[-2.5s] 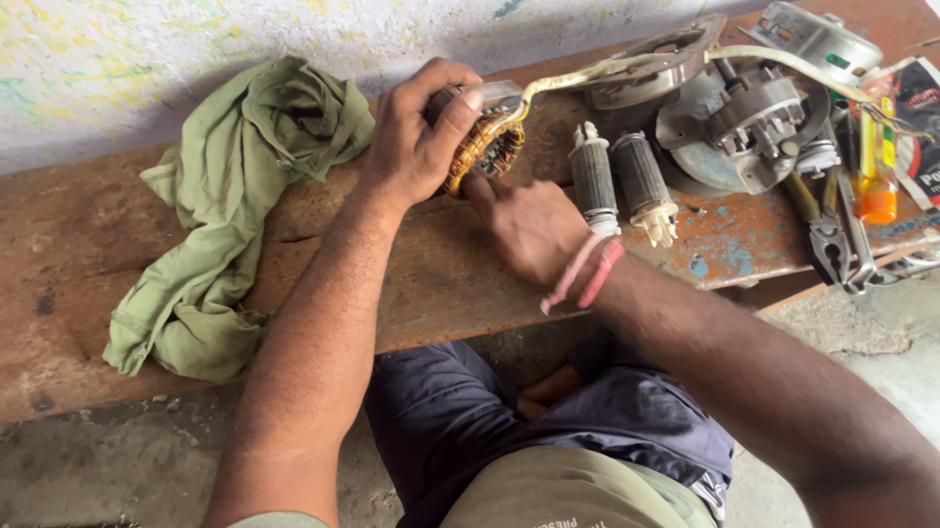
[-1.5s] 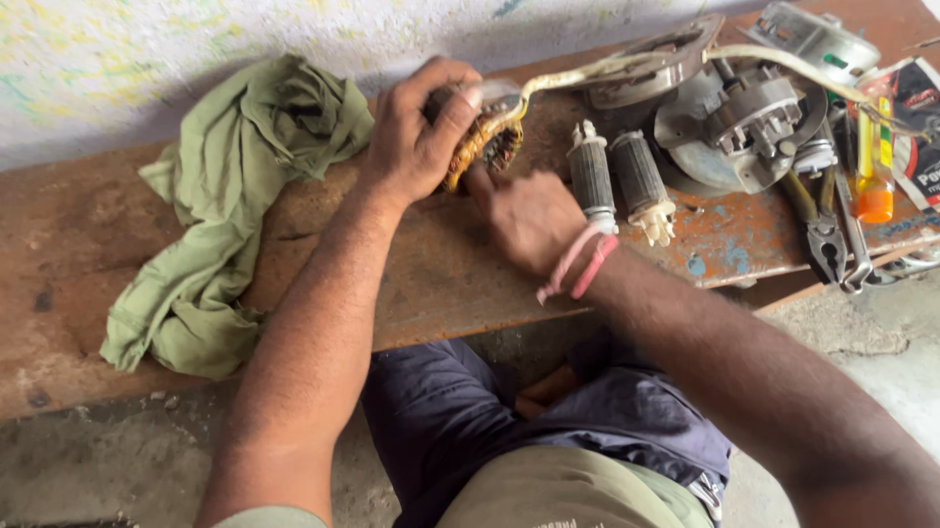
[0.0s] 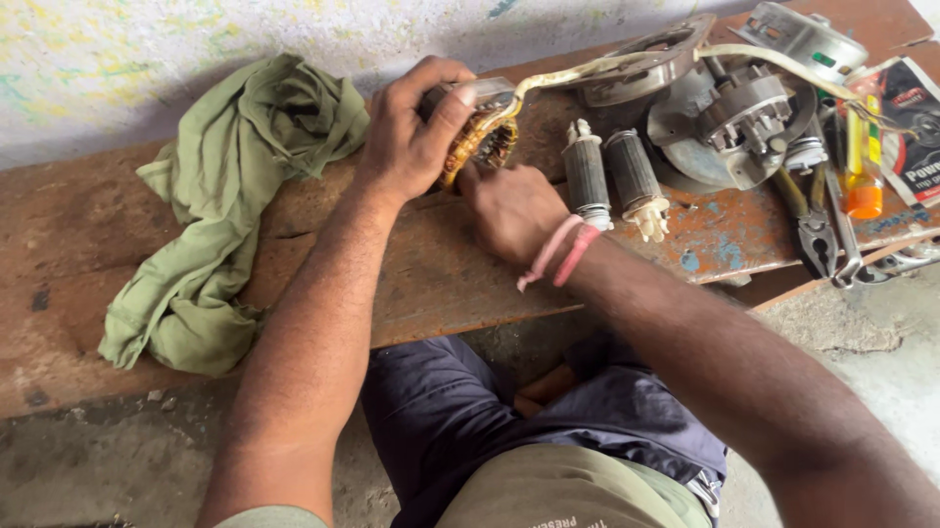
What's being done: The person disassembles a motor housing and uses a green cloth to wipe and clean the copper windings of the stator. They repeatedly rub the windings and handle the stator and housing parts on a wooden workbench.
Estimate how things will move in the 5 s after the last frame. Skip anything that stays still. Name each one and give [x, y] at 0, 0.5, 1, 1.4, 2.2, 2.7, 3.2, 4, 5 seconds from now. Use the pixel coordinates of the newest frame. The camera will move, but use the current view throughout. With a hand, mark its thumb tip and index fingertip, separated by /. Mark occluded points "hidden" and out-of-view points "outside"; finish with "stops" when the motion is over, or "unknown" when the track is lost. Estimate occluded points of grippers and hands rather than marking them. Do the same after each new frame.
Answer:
left hand: [473, 90]/[473, 83] [482, 88]/[483, 84] [478, 91]/[481, 83] [476, 93]/[476, 79] [472, 91]/[474, 84] [475, 95]/[473, 83] [472, 94]/[476, 84] [473, 94]/[474, 81] [478, 109]/[483, 78]

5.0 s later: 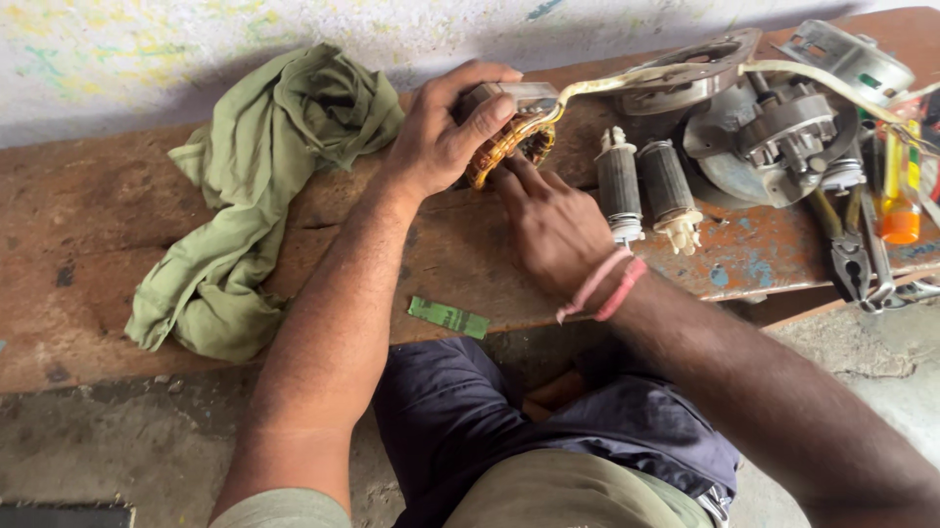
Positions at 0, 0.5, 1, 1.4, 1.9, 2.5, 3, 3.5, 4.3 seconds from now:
small green sandpaper strip: [448, 317] [448, 317] [448, 317] [448, 317] [426, 309] [506, 175] hidden hidden hidden
right hand: [514, 216]/[502, 174] [516, 197]/[499, 172] [508, 212]/[503, 182] [517, 207]/[506, 170] [439, 364]/[430, 315] [534, 203]/[522, 187] [513, 212]/[492, 177] [508, 224]/[489, 175] [508, 213]/[491, 168]

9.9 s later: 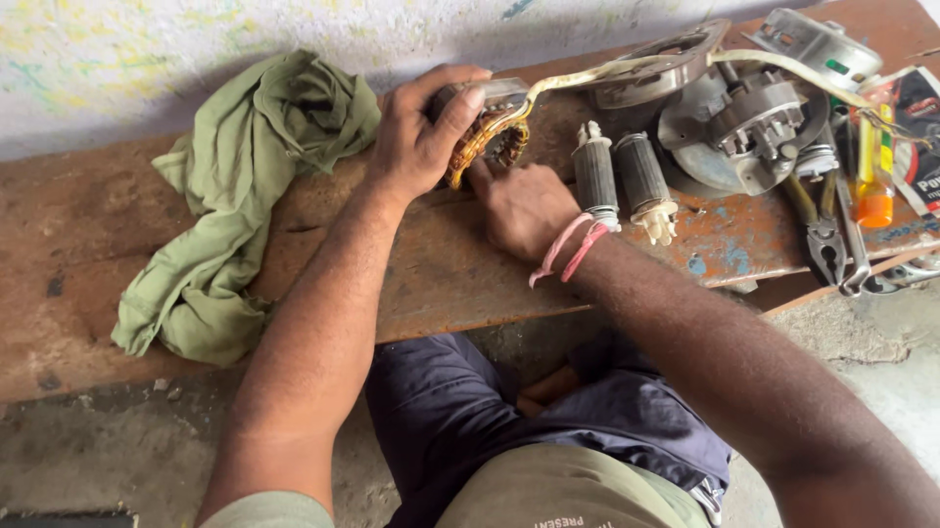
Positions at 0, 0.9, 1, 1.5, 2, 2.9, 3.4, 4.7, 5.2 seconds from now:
motor stator with copper windings: [483, 129] [489, 132] [491, 129] [496, 130] [495, 132] [491, 155] [492, 143] [466, 170] [470, 165]
small green sandpaper strip: hidden [459, 293] [459, 293] [459, 293] [459, 293] [478, 287] [481, 277] [482, 277] [481, 267]
left hand: [476, 98]/[484, 78] [484, 103]/[494, 76] [487, 102]/[495, 77] [493, 109]/[501, 81] [484, 115]/[500, 75] [468, 84]/[484, 101] [484, 110]/[488, 94] [460, 140]/[470, 97] [493, 228]/[484, 158]
right hand: [499, 213]/[485, 172] [488, 258]/[470, 224] [501, 216]/[490, 168] [496, 211]/[475, 176] [507, 206]/[503, 195] [495, 289]/[494, 286] [498, 281]/[497, 279] [497, 283]/[496, 278] [500, 271]/[496, 271]

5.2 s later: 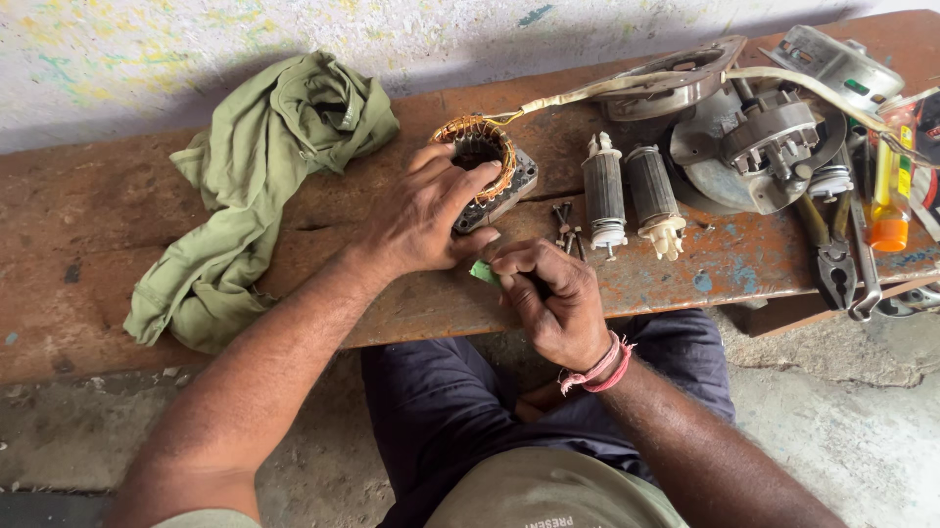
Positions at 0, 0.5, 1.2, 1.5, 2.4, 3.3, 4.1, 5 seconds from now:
motor stator with copper windings: [480, 170] [493, 143] [507, 134] [516, 134] [503, 137] [507, 139] stops
small green sandpaper strip: [486, 273] [508, 268] [497, 242] hidden hidden hidden hidden hidden
left hand: [501, 233]/[494, 163] [476, 108]/[463, 84] [525, 27]/[481, 84] [537, 38]/[493, 99] [505, 36]/[477, 94] [496, 34]/[478, 98] [497, 46]/[478, 103] [493, 44]/[474, 101]
right hand: [506, 277]/[501, 277] [493, 288]/[500, 256] [515, 259]/[511, 245] [522, 179]/[520, 171] [516, 209]/[495, 162] [500, 202]/[483, 187] [521, 217]/[495, 170] [515, 222]/[491, 168]

